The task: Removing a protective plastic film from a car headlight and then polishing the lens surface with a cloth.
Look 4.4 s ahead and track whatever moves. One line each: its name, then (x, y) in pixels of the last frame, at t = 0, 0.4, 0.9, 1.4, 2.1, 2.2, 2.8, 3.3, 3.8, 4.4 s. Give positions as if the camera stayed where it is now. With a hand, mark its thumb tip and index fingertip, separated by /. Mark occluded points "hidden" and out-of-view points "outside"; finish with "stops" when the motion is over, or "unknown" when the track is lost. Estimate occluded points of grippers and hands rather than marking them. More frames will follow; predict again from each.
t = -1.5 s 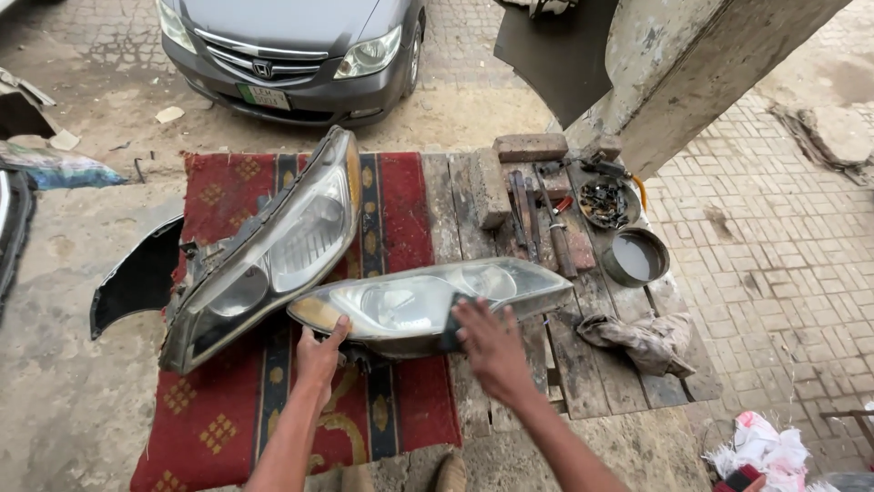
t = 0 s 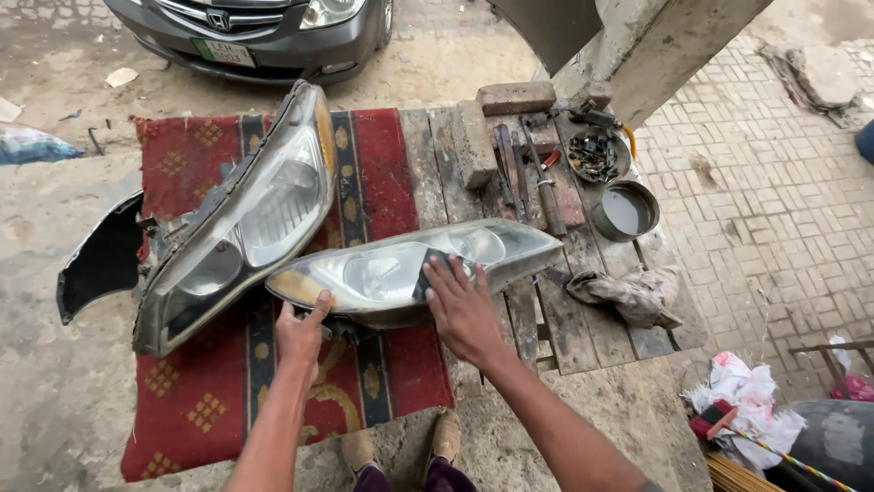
small dark sanding pad: (437, 275) (438, 289) (488, 262) (469, 246) (450, 243) (434, 250) (472, 259) (506, 253) (462, 277) (541, 248)
right hand: (427, 294)/(422, 267) (429, 313)/(424, 281) (486, 278)/(479, 252) (463, 256)/(462, 236) (447, 251)/(445, 233) (429, 259)/(426, 244) (475, 272)/(466, 247) (497, 259)/(504, 237) (461, 288)/(460, 263) (532, 255)/(538, 237)

